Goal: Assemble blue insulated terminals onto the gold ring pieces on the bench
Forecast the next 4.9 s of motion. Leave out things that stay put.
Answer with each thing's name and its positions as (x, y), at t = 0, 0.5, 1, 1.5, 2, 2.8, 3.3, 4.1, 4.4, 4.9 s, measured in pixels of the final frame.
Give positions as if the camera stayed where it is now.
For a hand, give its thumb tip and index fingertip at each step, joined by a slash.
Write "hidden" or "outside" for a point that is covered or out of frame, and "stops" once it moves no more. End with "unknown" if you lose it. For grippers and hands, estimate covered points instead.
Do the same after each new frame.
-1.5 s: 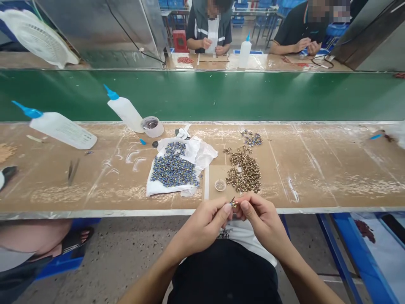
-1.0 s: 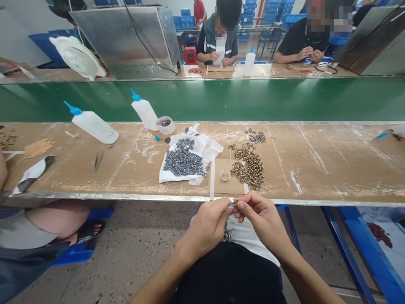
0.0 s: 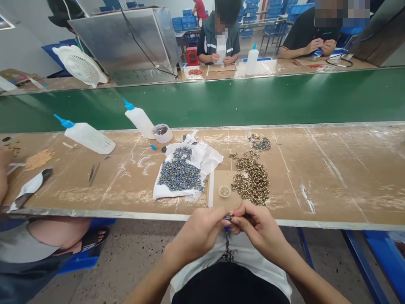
blue terminal with gold ring piece: (228, 218) (268, 145) hidden hidden hidden hidden hidden hidden hidden hidden
thin wooden glue stick: (225, 191) (225, 191) (225, 191) (225, 191) (224, 190) (228, 181) (227, 163) (226, 164) (226, 164) (224, 190)
blue insulated terminal: hidden hidden (207, 169) (215, 161) (220, 165) stops
left hand: (225, 220)/(227, 229) (204, 179)/(206, 182) (206, 170)/(206, 173) (214, 164)/(219, 161) (221, 166)/(221, 166) stops
right hand: (234, 219)/(235, 225) (269, 146)/(270, 149) (278, 147)/(279, 144) (224, 175)/(225, 180) (224, 184)/(224, 187) (228, 171)/(229, 174) (231, 159)/(231, 160) (228, 162)/(227, 161) (227, 162)/(226, 162) (225, 186)/(225, 189)

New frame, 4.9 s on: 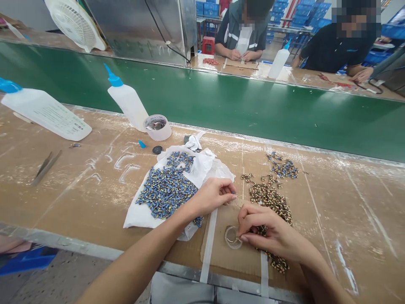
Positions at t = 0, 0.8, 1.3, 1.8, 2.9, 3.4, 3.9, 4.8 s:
gold ring piece: hidden hidden (252, 172) (245, 183) (238, 189) (235, 195) (238, 191) (238, 189)
left hand: (236, 197)/(237, 197) (236, 197)/(235, 196) (237, 196)/(236, 196) (237, 193)/(240, 191) (234, 190)/(235, 195) (227, 196)/(232, 201) (234, 195)/(235, 198) (234, 192)/(233, 202)
right hand: (242, 237)/(242, 242) (263, 177)/(263, 181) (257, 172)/(252, 173) (248, 186)/(244, 185) (241, 191)/(239, 194) (237, 197)/(239, 204) (241, 193)/(239, 197) (240, 191)/(239, 197)

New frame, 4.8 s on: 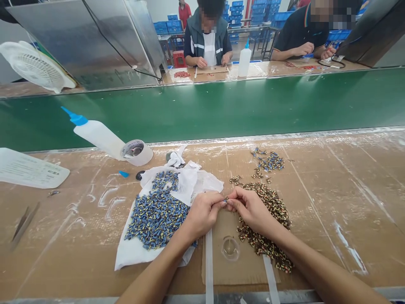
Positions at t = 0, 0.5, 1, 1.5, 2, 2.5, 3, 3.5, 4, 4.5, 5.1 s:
blue insulated terminal: (225, 200) (224, 202) (243, 175) hidden hidden hidden hidden hidden hidden hidden hidden
gold ring piece: (227, 198) (226, 201) (246, 173) hidden hidden hidden hidden hidden hidden hidden hidden
pile of gold ring pieces: (265, 223) (265, 223) (265, 223) (265, 223) (263, 222) (264, 221) (263, 222) (263, 220) (267, 226) (269, 229) (268, 234)
left hand: (224, 202)/(225, 213) (221, 204)/(223, 214) (184, 178)/(186, 177) (170, 184)/(169, 185) (170, 183)/(168, 186) (171, 181)/(169, 186) stops
right hand: (229, 200)/(229, 206) (229, 203)/(229, 209) (250, 174)/(247, 175) (289, 153)/(280, 155) (281, 183)/(267, 180) (272, 187)/(260, 175) (274, 187)/(260, 176) (276, 177)/(259, 170) (252, 175)/(235, 172) (242, 183)/(226, 186) (256, 189)/(238, 186)

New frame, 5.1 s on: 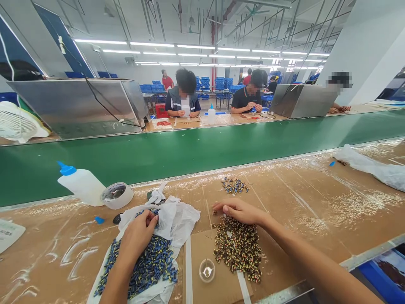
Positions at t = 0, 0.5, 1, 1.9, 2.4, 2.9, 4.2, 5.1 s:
thin wooden glue stick: (206, 271) (206, 271) (206, 271) (206, 271) (206, 271) (206, 271) (207, 275) (210, 264)
pile of gold ring pieces: (237, 246) (237, 250) (236, 251) (228, 248) stops
blue insulated terminal: hidden hidden hidden (145, 238) (167, 223) (195, 228) (206, 235) (208, 238)
left hand: (158, 216)/(154, 222) (160, 227)/(158, 224) (148, 228)/(147, 228) (144, 238)/(148, 240) (168, 224)/(170, 220) (195, 230)/(197, 228) (206, 238)/(210, 230) (210, 240)/(211, 236)
right hand: (224, 209)/(213, 211) (224, 246)/(216, 231) (212, 227)/(219, 232) (222, 229)/(220, 233) (226, 224)/(222, 228) (220, 224)/(218, 227) (209, 277)/(209, 280) (210, 252)/(212, 260)

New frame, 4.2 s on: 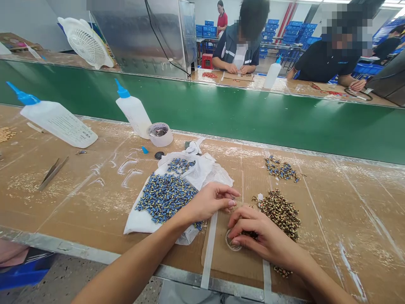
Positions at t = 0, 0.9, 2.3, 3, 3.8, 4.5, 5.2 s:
thin wooden glue stick: (232, 239) (239, 232) (244, 204) (234, 235) stops
blue insulated terminal: (237, 201) (238, 205) (241, 210) (240, 208) (237, 202) stops
gold ring piece: hidden hidden hidden hidden (253, 198) (246, 196) (240, 199)
left hand: (237, 204)/(242, 198) (240, 208)/(241, 205) (243, 213)/(241, 214) (241, 211)/(240, 209) (239, 204)/(238, 203) (238, 203)/(241, 203) (236, 201)/(236, 205)
right hand: (234, 242)/(232, 244) (242, 222)/(242, 230) (250, 204)/(247, 205) (259, 217)/(256, 218) (257, 199)/(254, 199) (249, 198)/(246, 197) (244, 202)/(241, 204)

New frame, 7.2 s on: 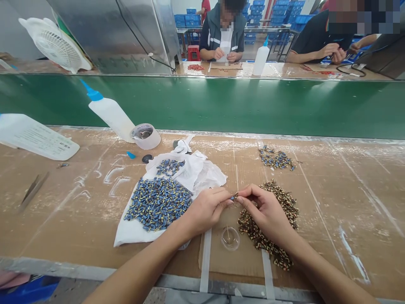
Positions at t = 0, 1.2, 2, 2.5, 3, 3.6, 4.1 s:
blue insulated terminal: (233, 198) (234, 207) (234, 202) (233, 208) (232, 199) stops
gold ring piece: (236, 195) (237, 205) (237, 201) (236, 206) (236, 197) stops
left hand: (231, 201)/(232, 208) (227, 210)/(228, 218) (229, 204)/(228, 213) (227, 211)/(231, 217) (229, 201)/(231, 210) (230, 204)/(231, 215) (231, 204)/(235, 216)
right hand: (239, 198)/(238, 201) (241, 207)/(242, 213) (238, 204)/(239, 208) (240, 208)/(240, 215) (240, 199)/(237, 202) (239, 202)/(239, 211) (237, 200)/(239, 210)

